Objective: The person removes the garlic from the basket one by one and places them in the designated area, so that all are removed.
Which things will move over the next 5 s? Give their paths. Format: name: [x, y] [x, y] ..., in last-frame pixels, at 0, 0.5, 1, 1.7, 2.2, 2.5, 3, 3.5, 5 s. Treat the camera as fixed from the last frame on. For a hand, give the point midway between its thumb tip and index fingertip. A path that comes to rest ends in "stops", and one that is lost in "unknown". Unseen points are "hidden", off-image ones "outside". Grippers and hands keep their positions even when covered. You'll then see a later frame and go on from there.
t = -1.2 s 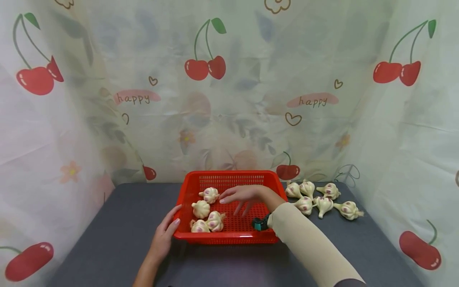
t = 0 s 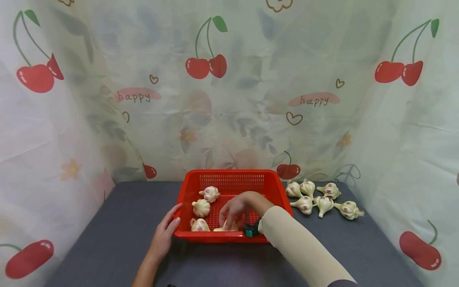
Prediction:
white garlic bulb: [229, 226] [233, 217] [244, 203] [266, 190] [286, 182] [297, 187] [309, 207] [314, 222] [309, 223]
right hand: [224, 224] [231, 212] [242, 199] [264, 186] [283, 178] [294, 182] [304, 201] [306, 216] [304, 197]

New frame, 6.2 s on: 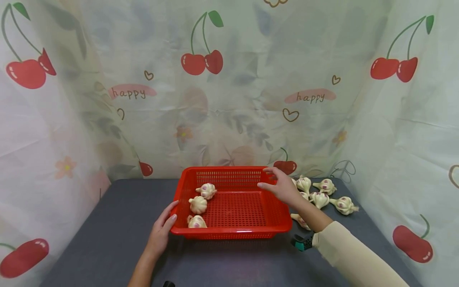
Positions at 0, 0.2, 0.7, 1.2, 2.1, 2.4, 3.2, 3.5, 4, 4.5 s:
white garlic bulb: [197, 223] [197, 223] [197, 223] [197, 223] [197, 223] [196, 223] [202, 223] [211, 223] [216, 221] [237, 217]
right hand: [259, 176] [252, 177] [235, 180] [220, 195] [201, 218] [197, 217] [200, 221] [207, 224] [216, 221] [230, 216]

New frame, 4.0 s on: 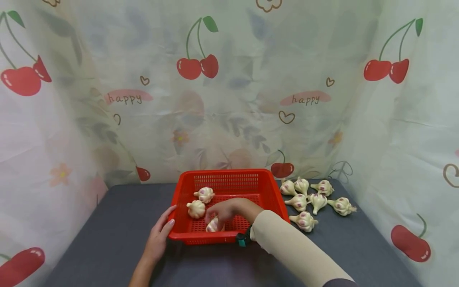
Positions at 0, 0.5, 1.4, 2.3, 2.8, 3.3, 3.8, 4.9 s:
white garlic bulb: [214, 225] [235, 221] [253, 194] [289, 189] [310, 196] [330, 209] [333, 218] [330, 221]
right hand: [214, 224] [228, 219] [249, 190] [283, 184] [306, 190] [326, 204] [330, 213] [326, 212]

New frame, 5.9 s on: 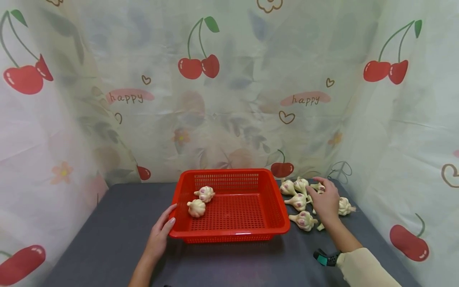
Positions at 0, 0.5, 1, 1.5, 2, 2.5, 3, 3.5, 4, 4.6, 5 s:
white garlic bulb: [196, 208] [196, 208] [196, 208] [196, 208] [196, 208] [196, 208] [197, 210] [202, 225] stops
right hand: [307, 181] [282, 169] [259, 167] [237, 171] [219, 182] [203, 191] [195, 200] [199, 216] [199, 221] [200, 222] [194, 220]

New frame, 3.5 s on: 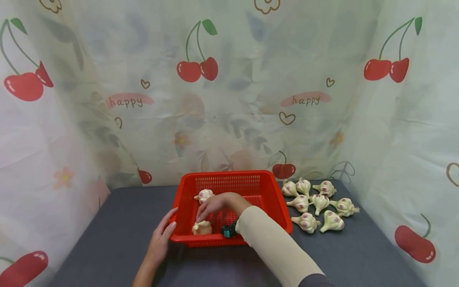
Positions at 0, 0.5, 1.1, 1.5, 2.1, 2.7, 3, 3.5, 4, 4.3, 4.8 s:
white garlic bulb: [203, 228] [203, 231] [203, 229] [201, 229] [200, 222] [217, 206] [230, 199] [256, 195] [279, 195] [293, 196] [314, 197]
right hand: [200, 219] [200, 225] [201, 225] [195, 224] [196, 219] [214, 203] [227, 195] [254, 190] [277, 189] [291, 191] [312, 191]

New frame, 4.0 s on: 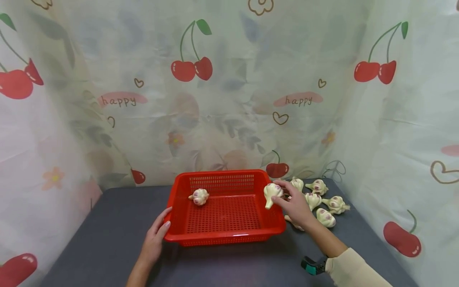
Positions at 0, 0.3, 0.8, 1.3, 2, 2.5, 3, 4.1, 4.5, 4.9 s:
white garlic bulb: [273, 193] [286, 194] [306, 194] [323, 195] [350, 206] [350, 220] [343, 218] stops
right hand: [271, 187] [285, 189] [304, 190] [322, 191] [347, 201] [346, 216] [339, 214] [329, 195] [307, 182] [283, 171]

